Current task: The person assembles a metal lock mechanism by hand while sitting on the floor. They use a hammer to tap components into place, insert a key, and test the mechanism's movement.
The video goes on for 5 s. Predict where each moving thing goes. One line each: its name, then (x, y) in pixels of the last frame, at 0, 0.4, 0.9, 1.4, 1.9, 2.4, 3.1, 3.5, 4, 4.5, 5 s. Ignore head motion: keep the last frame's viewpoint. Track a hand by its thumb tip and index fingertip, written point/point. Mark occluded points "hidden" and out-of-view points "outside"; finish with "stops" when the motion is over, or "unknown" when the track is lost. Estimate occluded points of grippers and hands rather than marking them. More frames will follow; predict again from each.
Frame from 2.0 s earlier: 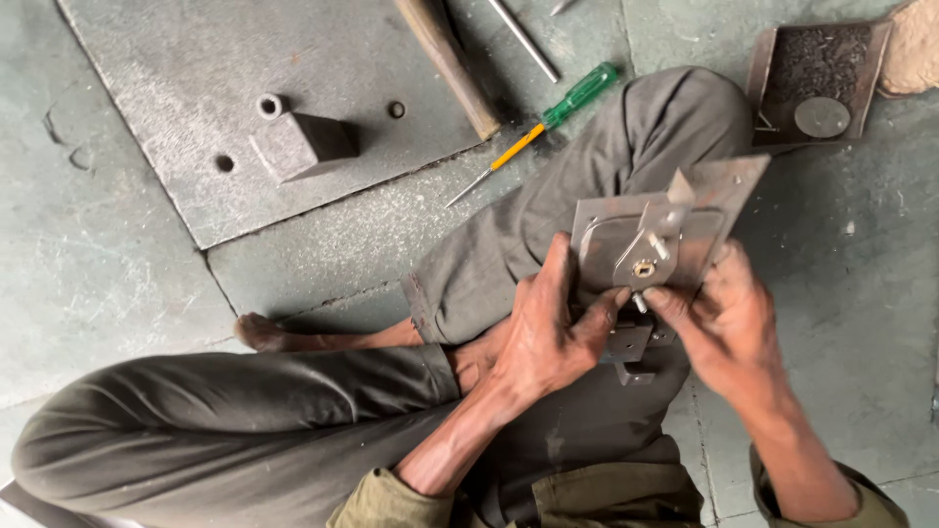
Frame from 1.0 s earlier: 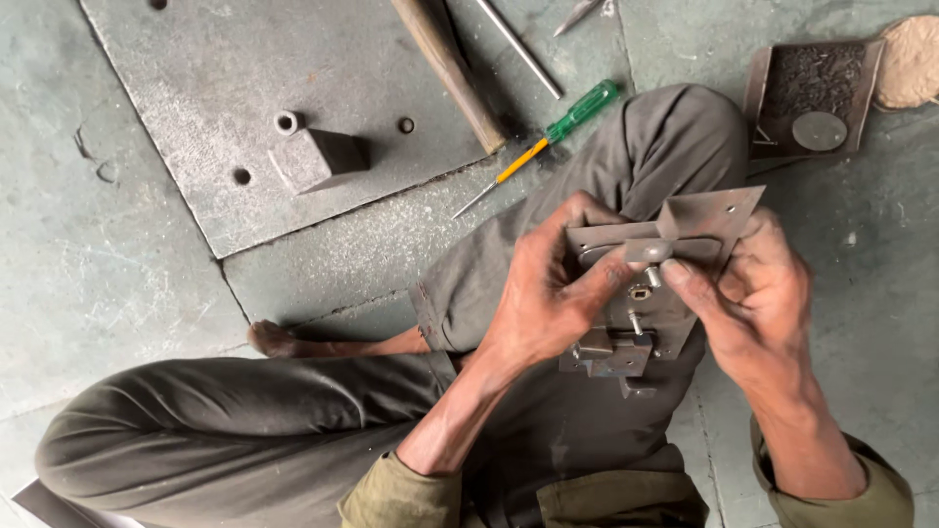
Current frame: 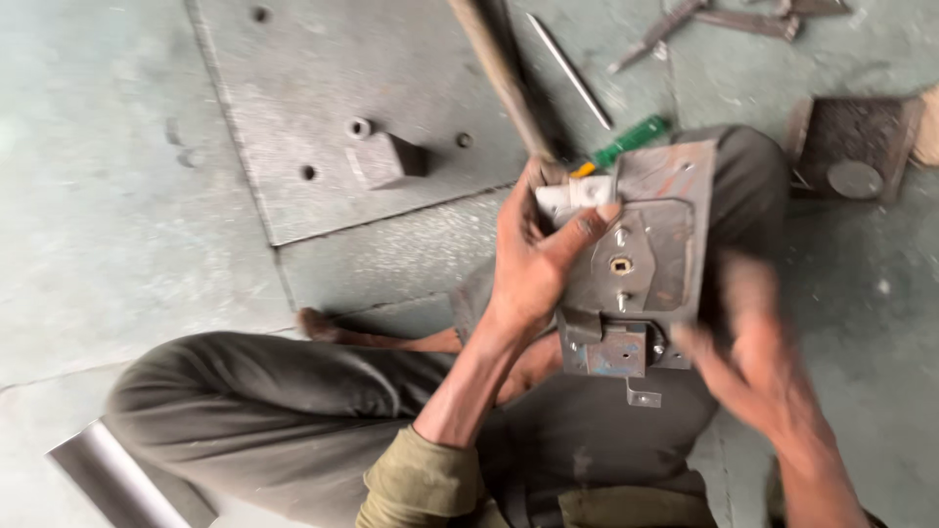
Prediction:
steel lock plate assembly: (624, 270) (599, 226) (610, 236) (642, 278) (642, 286) (621, 265) (686, 274) (633, 296) (590, 278) (530, 266) (493, 251)
left hand: (611, 208)/(591, 187) (553, 300)/(515, 292) (569, 320)/(523, 286) (550, 340)/(499, 271) (552, 353)/(515, 293) (573, 348)/(532, 328) (558, 373)/(532, 302) (529, 338)/(507, 273) (522, 339)/(471, 259) (453, 240)/(472, 239) (376, 284)/(420, 227)
right hand: (659, 321)/(692, 282) (624, 326)/(638, 320) (616, 328)/(621, 318) (631, 335)/(643, 300) (632, 336)/(645, 308) (603, 337)/(616, 316) (628, 340)/(627, 324) (619, 314)/(622, 295) (614, 320)/(613, 302) (545, 363)/(557, 312) (488, 406)/(493, 321)

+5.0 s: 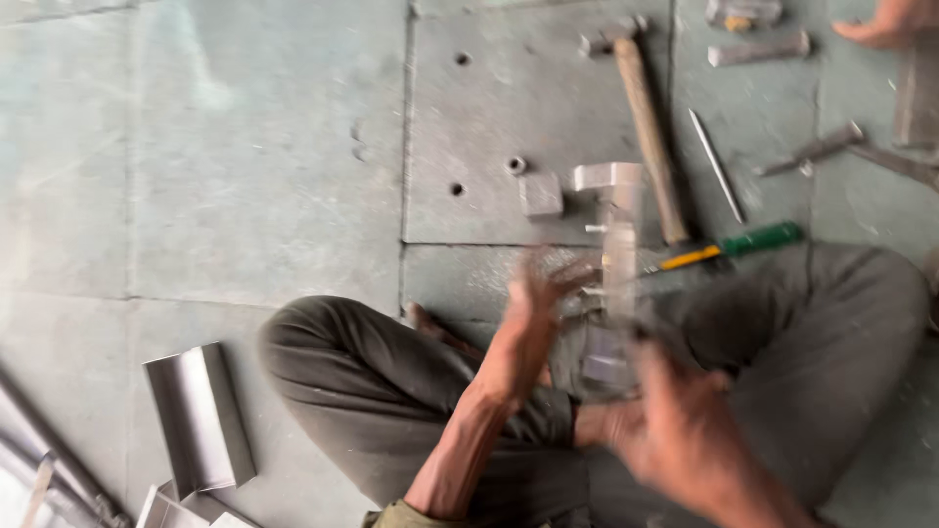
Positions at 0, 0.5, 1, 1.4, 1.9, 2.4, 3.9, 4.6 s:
steel lock plate assembly: (618, 279) (597, 244) (600, 259) (577, 285) (619, 284) (586, 269) (634, 284) (624, 277)
left hand: (517, 279)/(548, 246) (532, 321)/(565, 250) (568, 298)/(565, 279) (531, 284)/(550, 294) (558, 289)/(566, 312) (548, 280)/(541, 240) (559, 275)/(560, 234) (565, 274)/(558, 233)
right hand: (582, 411)/(598, 340) (594, 372)/(638, 257) (580, 405)/(628, 263) (639, 318)/(642, 271) (709, 286)/(703, 274) (667, 312)/(666, 335) (708, 355)/(652, 330) (680, 329)/(652, 296)

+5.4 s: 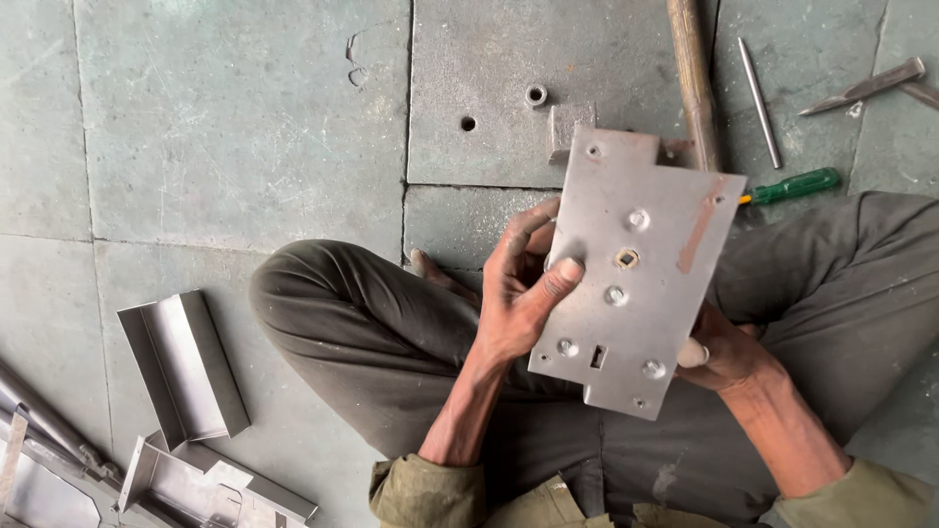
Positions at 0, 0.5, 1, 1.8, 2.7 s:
steel lock plate assembly: (629, 265) (637, 257) (702, 238) (717, 295) (735, 351)
left hand: (577, 272)/(563, 207) (585, 264)/(569, 203) (705, 410)/(710, 337) (659, 361)/(627, 337) (648, 356)/(628, 287)
right hand: (694, 351)/(634, 285) (691, 329)/(653, 288) (793, 286)/(672, 205) (790, 358)/(673, 200) (701, 406)/(666, 314)

